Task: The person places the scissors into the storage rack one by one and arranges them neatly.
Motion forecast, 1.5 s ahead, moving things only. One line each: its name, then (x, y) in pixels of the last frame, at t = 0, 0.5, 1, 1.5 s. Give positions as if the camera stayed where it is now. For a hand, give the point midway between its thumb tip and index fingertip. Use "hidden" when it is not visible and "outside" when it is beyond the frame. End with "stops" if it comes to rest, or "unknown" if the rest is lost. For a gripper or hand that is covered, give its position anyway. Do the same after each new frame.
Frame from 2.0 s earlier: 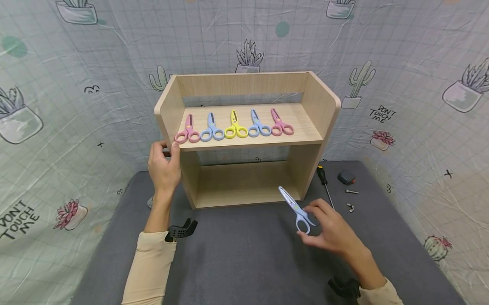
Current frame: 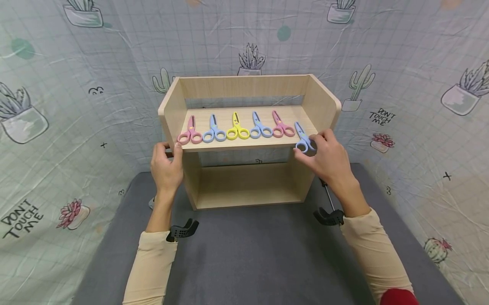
light blue scissors: (303, 138) (303, 129) (300, 126) (299, 124)
right hand: (303, 146) (303, 140) (300, 136) (299, 132)

